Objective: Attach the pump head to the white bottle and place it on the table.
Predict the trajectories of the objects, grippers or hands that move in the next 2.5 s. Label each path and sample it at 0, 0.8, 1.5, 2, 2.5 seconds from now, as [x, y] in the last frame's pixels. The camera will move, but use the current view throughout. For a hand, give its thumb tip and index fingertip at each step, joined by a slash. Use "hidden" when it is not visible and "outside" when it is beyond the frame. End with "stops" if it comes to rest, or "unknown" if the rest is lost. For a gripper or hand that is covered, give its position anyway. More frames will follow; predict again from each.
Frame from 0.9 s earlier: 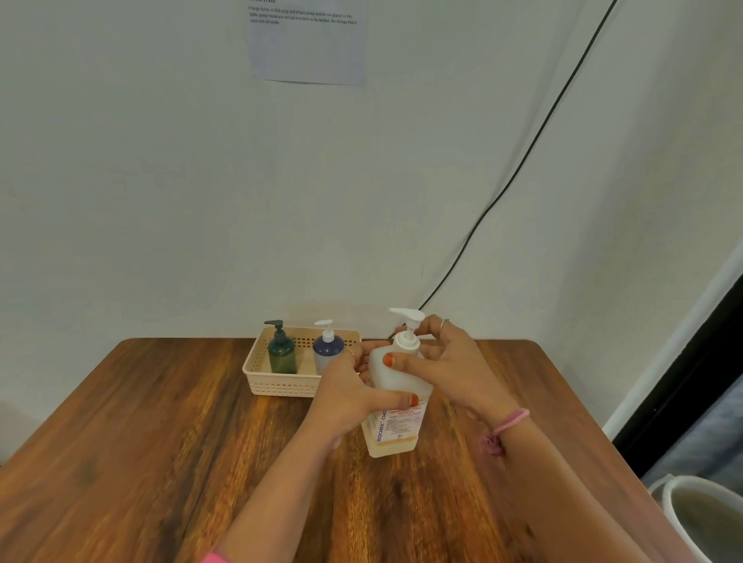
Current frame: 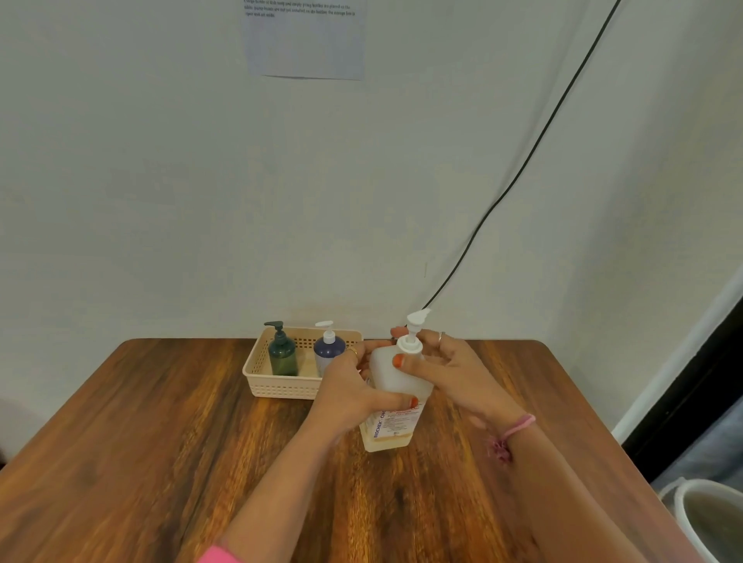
white plastic bottle: [396, 395] [397, 393] [395, 387] [399, 373] [400, 351]
white pump head: [414, 326] [406, 324] [396, 323] [399, 319] [402, 317]
left hand: [416, 401]/[393, 344] [414, 397]/[390, 345] [407, 392]/[385, 346] [407, 376]/[381, 342] [394, 358]/[384, 331]
right hand: [394, 363]/[394, 335] [392, 357]/[397, 332] [403, 388]/[408, 340] [409, 372]/[413, 337] [408, 356]/[407, 326]

